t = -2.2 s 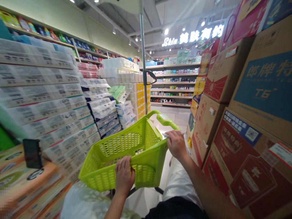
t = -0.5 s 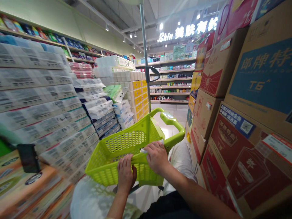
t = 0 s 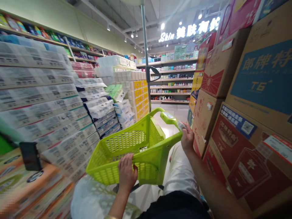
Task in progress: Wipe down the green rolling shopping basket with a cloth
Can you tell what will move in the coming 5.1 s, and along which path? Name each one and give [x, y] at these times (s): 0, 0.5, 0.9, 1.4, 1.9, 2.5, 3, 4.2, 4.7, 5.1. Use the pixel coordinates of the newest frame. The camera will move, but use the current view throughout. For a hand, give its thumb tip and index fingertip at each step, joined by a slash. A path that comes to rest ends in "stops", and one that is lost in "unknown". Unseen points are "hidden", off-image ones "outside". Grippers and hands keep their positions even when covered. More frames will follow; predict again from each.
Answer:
green rolling shopping basket: [137, 151] [136, 152] [135, 152] [136, 152] [137, 152] [136, 153] [136, 152] [136, 152] [137, 151] [134, 147]
small white cloth: [182, 127] [185, 135] [170, 130] [141, 153] [175, 130] [185, 133] [144, 151] [157, 140] [181, 126] [169, 137]
left hand: [133, 165]/[133, 154] [132, 164]/[132, 154] [132, 165]/[132, 155] [132, 166]/[132, 156] [132, 165]/[134, 155] [131, 165]/[131, 156] [131, 166]/[132, 156] [131, 167]/[132, 156] [131, 165]/[133, 153] [124, 158]/[122, 146]
right hand: [183, 129]/[179, 123] [184, 137]/[187, 131] [173, 132]/[168, 128] [142, 159]/[138, 155] [177, 132]/[171, 129] [185, 134]/[185, 127] [147, 155]/[143, 152] [160, 143]/[156, 142] [184, 128]/[179, 124] [173, 138]/[167, 139]

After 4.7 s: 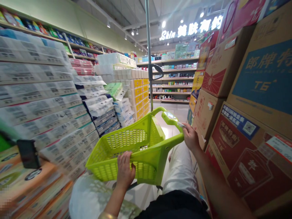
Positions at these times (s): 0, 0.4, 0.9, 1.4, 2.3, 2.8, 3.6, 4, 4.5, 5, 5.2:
green rolling shopping basket: [137, 150] [134, 146] [131, 143] [127, 142] [129, 140] [137, 133] [130, 129] [128, 130] [123, 141] [130, 142] [131, 142]
small white cloth: [182, 125] [170, 137] [157, 144] [146, 130] [143, 129] [130, 136] [140, 133] [130, 139] [127, 144] [142, 137] [127, 148]
left hand: [131, 164]/[133, 152] [124, 157]/[122, 144] [139, 163]/[142, 156] [120, 151]/[119, 166] [132, 147]/[131, 154] [125, 141]/[123, 148] [128, 143]/[129, 151] [127, 142]/[126, 152] [123, 153]/[121, 163] [127, 152]/[124, 163] [126, 152]/[123, 163]
right hand: [185, 127]/[180, 123] [173, 138]/[167, 138] [161, 148]/[154, 145] [148, 131]/[143, 131] [142, 126]/[147, 130] [130, 135]/[133, 139] [142, 131]/[138, 127] [132, 139]/[128, 136] [129, 145]/[127, 143] [142, 139]/[141, 134] [130, 150]/[128, 147]

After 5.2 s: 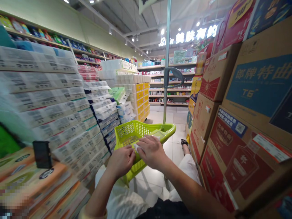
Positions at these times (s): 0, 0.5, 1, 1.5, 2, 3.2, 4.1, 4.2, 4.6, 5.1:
small white cloth: [136, 147] [136, 147] [136, 145] [137, 146] [147, 138] [154, 134] [142, 143] [141, 145] [149, 140] [154, 132]
right hand: [139, 149]/[136, 147] [138, 149]/[135, 147] [139, 146]/[137, 145] [141, 146]/[139, 146] [147, 138]/[148, 142] [153, 133]/[154, 137] [145, 146]/[142, 141] [144, 149]/[140, 143] [150, 144]/[146, 139] [153, 131]/[156, 137]

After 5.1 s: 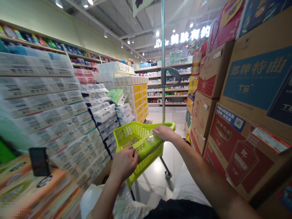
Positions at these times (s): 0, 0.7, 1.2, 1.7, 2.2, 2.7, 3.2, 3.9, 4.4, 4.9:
green rolling shopping basket: [138, 145] [138, 145] [139, 145] [139, 145] [139, 144] [138, 144] [139, 143] [144, 141] [145, 140] [148, 137]
small white cloth: [154, 131] [157, 130] [152, 135] [151, 138] [152, 134] [158, 129] [163, 129] [169, 128] [163, 135] [150, 145]
left hand: [136, 151]/[134, 160] [135, 152]/[134, 162] [135, 152]/[133, 163] [136, 152]/[133, 162] [136, 151]/[134, 160] [136, 151]/[134, 160] [137, 151]/[135, 160] [135, 148]/[130, 158] [123, 138]/[126, 136] [143, 133]/[144, 133]
right hand: [153, 131]/[156, 136] [156, 130]/[158, 135] [154, 136]/[150, 134] [154, 139]/[149, 135] [154, 135]/[150, 133] [158, 129]/[157, 133] unknown

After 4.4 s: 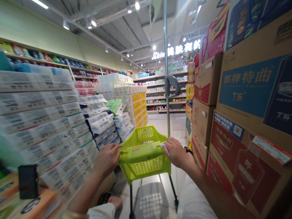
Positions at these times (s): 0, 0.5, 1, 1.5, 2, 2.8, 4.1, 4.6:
green rolling shopping basket: [144, 151] [146, 148] [150, 149] [149, 153] [146, 153] [141, 152] [139, 153] [141, 153]
small white cloth: [162, 145] [149, 158] [166, 153] [143, 117] [137, 129] [132, 81] [126, 86] [135, 138]
left hand: [120, 151]/[123, 148] [141, 144]/[143, 144] [139, 143]/[141, 146] [141, 152]/[141, 157] [134, 153]/[137, 156] [112, 123]/[109, 109] [106, 109]/[102, 98] [112, 114]/[104, 102]
right hand: [163, 146]/[164, 150] [153, 163]/[146, 154] [168, 156]/[166, 146] [142, 118]/[144, 109] [133, 130]/[134, 128] [129, 80]/[127, 74] [125, 88]/[128, 77] [134, 140]/[133, 139]

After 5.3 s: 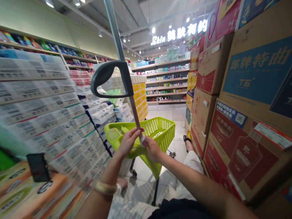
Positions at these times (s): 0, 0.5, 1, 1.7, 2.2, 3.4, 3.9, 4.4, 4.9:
small white cloth: [143, 141] [143, 142] [140, 146] [148, 149] [147, 148] [146, 145] [145, 144] [148, 143] [149, 143]
left hand: [141, 130]/[144, 130] [142, 135]/[142, 133] [140, 142]/[140, 136] [144, 148]/[143, 145] [142, 148]/[143, 144] [141, 146]/[142, 138] stops
right hand: [144, 142]/[141, 144] [144, 143]/[142, 147] [142, 148]/[139, 152] [145, 146]/[144, 145] [144, 154]/[141, 143] [147, 142]/[143, 147] [147, 142]/[143, 146] [149, 142]/[145, 146] [151, 143]/[147, 146]

